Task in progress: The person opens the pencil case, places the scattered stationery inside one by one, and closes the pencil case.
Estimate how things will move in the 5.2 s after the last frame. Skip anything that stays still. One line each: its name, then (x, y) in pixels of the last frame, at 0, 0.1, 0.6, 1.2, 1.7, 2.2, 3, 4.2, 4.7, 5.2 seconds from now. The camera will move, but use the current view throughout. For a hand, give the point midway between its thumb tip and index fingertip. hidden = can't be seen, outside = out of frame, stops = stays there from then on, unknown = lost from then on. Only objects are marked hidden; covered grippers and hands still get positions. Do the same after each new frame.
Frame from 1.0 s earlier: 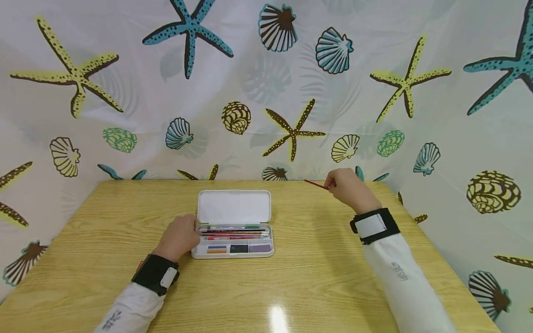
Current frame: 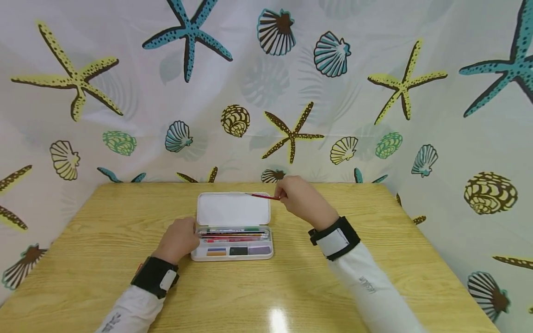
red pencil: (275, 198) (268, 199) (237, 214) (225, 227) (226, 230) (227, 235) stops
right hand: (280, 197) (274, 198) (247, 212) (232, 224) (232, 227) (232, 229) (236, 232) (252, 199) (271, 188) (272, 197)

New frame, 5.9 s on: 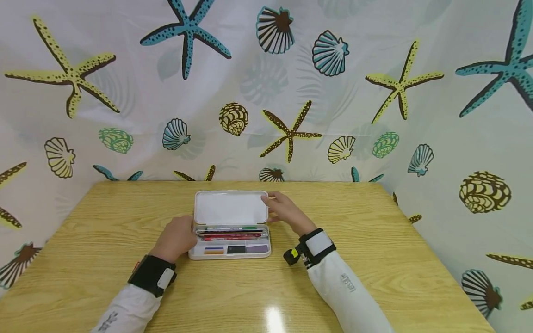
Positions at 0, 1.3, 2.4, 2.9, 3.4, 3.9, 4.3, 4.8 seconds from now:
left hand: (199, 232) (198, 233) (224, 222) (227, 231) (226, 234) stops
right hand: (266, 195) (261, 208) (254, 228) (250, 234) stops

